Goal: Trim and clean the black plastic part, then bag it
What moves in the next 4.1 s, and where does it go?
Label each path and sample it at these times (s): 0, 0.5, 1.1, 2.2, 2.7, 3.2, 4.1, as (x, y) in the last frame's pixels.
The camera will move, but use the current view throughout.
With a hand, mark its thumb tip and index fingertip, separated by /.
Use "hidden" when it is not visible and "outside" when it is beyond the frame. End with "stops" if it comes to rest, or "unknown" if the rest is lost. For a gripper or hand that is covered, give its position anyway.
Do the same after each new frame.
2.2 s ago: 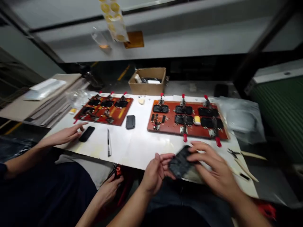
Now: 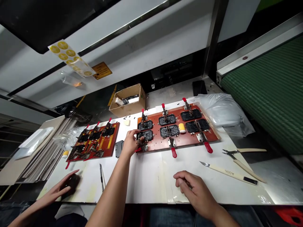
black plastic part: (169, 131) (169, 131) (169, 131) (152, 136) (175, 206) (172, 207) (162, 205)
cream-handled cutters: (239, 157) (239, 157) (239, 157) (239, 157) (239, 157) (234, 176) (178, 215)
left hand: (144, 137)/(140, 132) (142, 151)/(140, 162) (142, 155)/(144, 167) (131, 162)/(137, 159) (178, 217)/(169, 177) (177, 219)/(163, 177) outside/(156, 174)
right hand: (179, 179)/(175, 180) (179, 179)/(174, 180) (174, 153)/(172, 154) (151, 137)/(151, 137) (196, 206)/(189, 195) (243, 186)/(234, 167) outside/(179, 226)

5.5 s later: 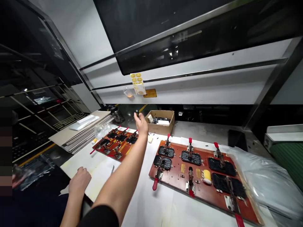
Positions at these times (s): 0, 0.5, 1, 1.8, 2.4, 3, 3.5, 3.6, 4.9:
black plastic part: (137, 113) (146, 162) outside outside outside outside outside outside outside
left hand: (149, 109)/(144, 106) outside/(143, 213) outside outside outside outside outside outside outside

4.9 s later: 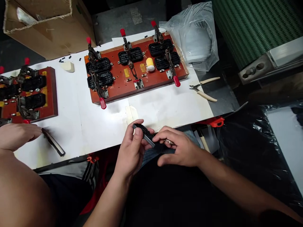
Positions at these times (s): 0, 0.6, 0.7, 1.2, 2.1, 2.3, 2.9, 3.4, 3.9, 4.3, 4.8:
black plastic part: (144, 134) (143, 138) (143, 138) (145, 141) (148, 144) (148, 142) (147, 138) (135, 121) (138, 118) stops
cream-handled craft knife: (169, 141) (165, 130) (163, 144) (156, 145) (168, 129) (160, 142) (172, 142) (177, 107) (178, 102) stops
small yellow and white cylinder: (150, 64) (150, 64) (150, 64) (150, 64) (150, 64) (150, 64) (150, 64) (150, 64) (145, 68) (144, 119) (143, 112)
left hand: (141, 129)/(143, 121) (152, 147)/(144, 125) (152, 149)/(144, 126) (153, 152)/(147, 129) (156, 155)/(151, 132) (156, 154)/(149, 130) (156, 150)/(147, 127) (147, 124)/(131, 109) (143, 127)/(130, 107) (146, 127)/(134, 108) (146, 127)/(136, 108)
right hand: (158, 154)/(156, 139) (164, 138)/(152, 125) (166, 144)/(151, 135) (160, 145)/(149, 141) (167, 132)/(157, 126) (163, 145)/(150, 139) (157, 154)/(160, 148) (175, 110)/(172, 103) (143, 66)/(145, 60) (147, 120)/(141, 115) (139, 112)/(139, 108)

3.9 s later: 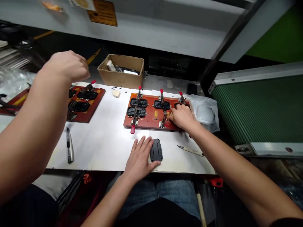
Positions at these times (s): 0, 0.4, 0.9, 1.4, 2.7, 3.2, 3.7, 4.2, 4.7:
small yellow and white cylinder: (172, 116) (162, 153) (162, 147) (160, 146) (165, 153) (164, 142) (163, 138) (163, 153) (184, 119)
right hand: (171, 115)/(174, 111) (165, 155)/(162, 149) (159, 145)/(160, 142) (160, 147)/(161, 146) (163, 153)/(162, 150) (162, 147)/(163, 145) (159, 142)/(163, 140) (165, 154)/(163, 153) (179, 120)/(181, 113)

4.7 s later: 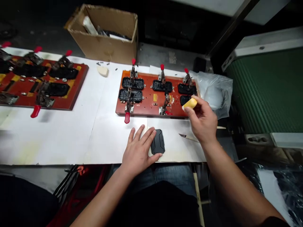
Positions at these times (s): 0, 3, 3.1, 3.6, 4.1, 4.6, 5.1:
black plastic part: (158, 142) (162, 145) (164, 144) (168, 139) (167, 138) (167, 137) (171, 143)
small yellow and white cylinder: (190, 105) (176, 95) stops
small clear plastic bag: hidden hidden hidden hidden (213, 93) (221, 99) (176, 160)
left hand: (159, 151)/(156, 131) (163, 150)/(151, 134) (163, 146)/(152, 131) (162, 143)/(167, 142) (159, 143)/(166, 142) (163, 142)/(167, 140) (174, 153)/(174, 153)
right hand: (185, 106)/(188, 97) (207, 172)/(204, 172) (210, 173)/(205, 172) (210, 94)/(209, 92) (211, 93)/(208, 96) (218, 105)/(212, 105) (179, 150)/(173, 153)

